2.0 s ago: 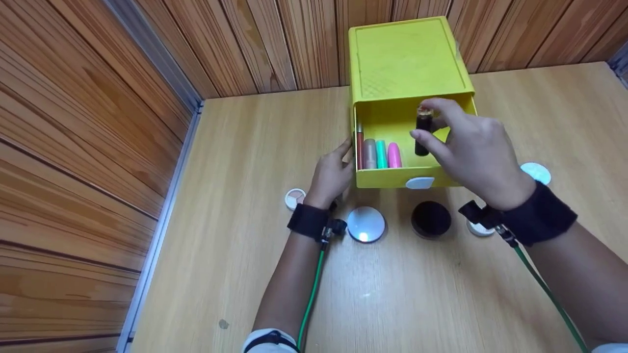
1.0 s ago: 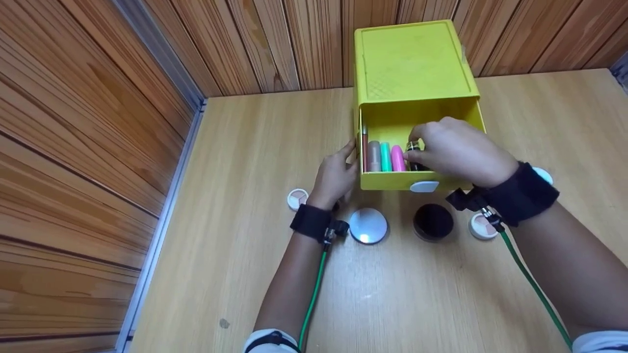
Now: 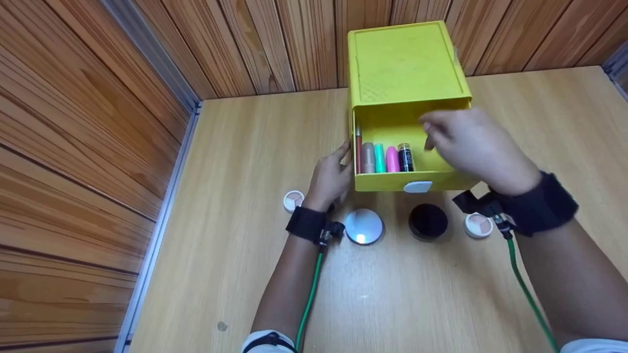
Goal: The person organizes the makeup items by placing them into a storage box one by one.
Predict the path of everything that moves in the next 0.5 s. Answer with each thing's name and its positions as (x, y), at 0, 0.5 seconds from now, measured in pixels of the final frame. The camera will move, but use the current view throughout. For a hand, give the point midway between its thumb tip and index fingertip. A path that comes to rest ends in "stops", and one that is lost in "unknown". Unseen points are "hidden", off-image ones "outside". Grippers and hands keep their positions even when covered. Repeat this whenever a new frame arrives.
right hand: (424, 128) (518, 105)

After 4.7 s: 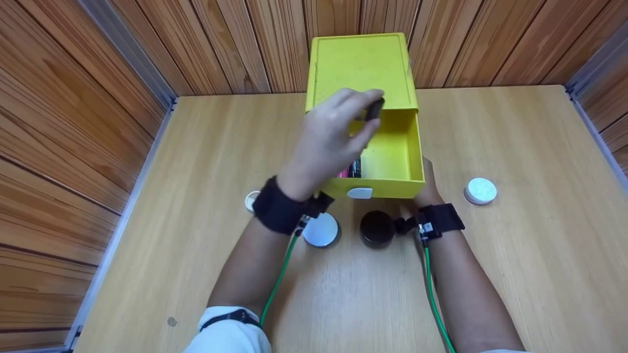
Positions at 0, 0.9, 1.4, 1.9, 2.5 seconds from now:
black lipstick with copper band: (374, 110) (381, 138) (377, 150) (373, 155) hidden
left hand: (384, 108) (390, 134) (377, 158) (373, 163) (367, 158)

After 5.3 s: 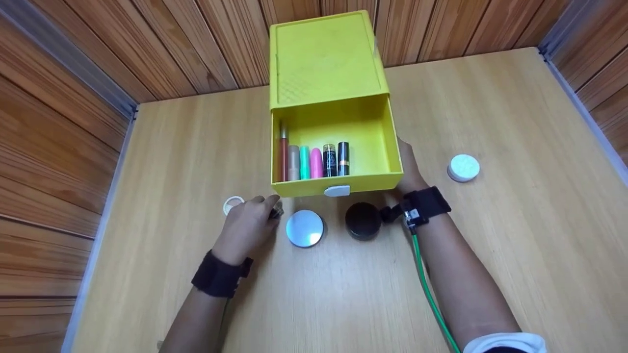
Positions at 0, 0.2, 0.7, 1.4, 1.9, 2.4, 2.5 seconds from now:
black lipstick with gold cap: (275, 212) (272, 212) (255, 205) (241, 185) (264, 160) (280, 141) (284, 140)
left hand: (282, 207) (283, 203) (267, 196) (247, 165) (269, 134) (289, 120) (293, 117)

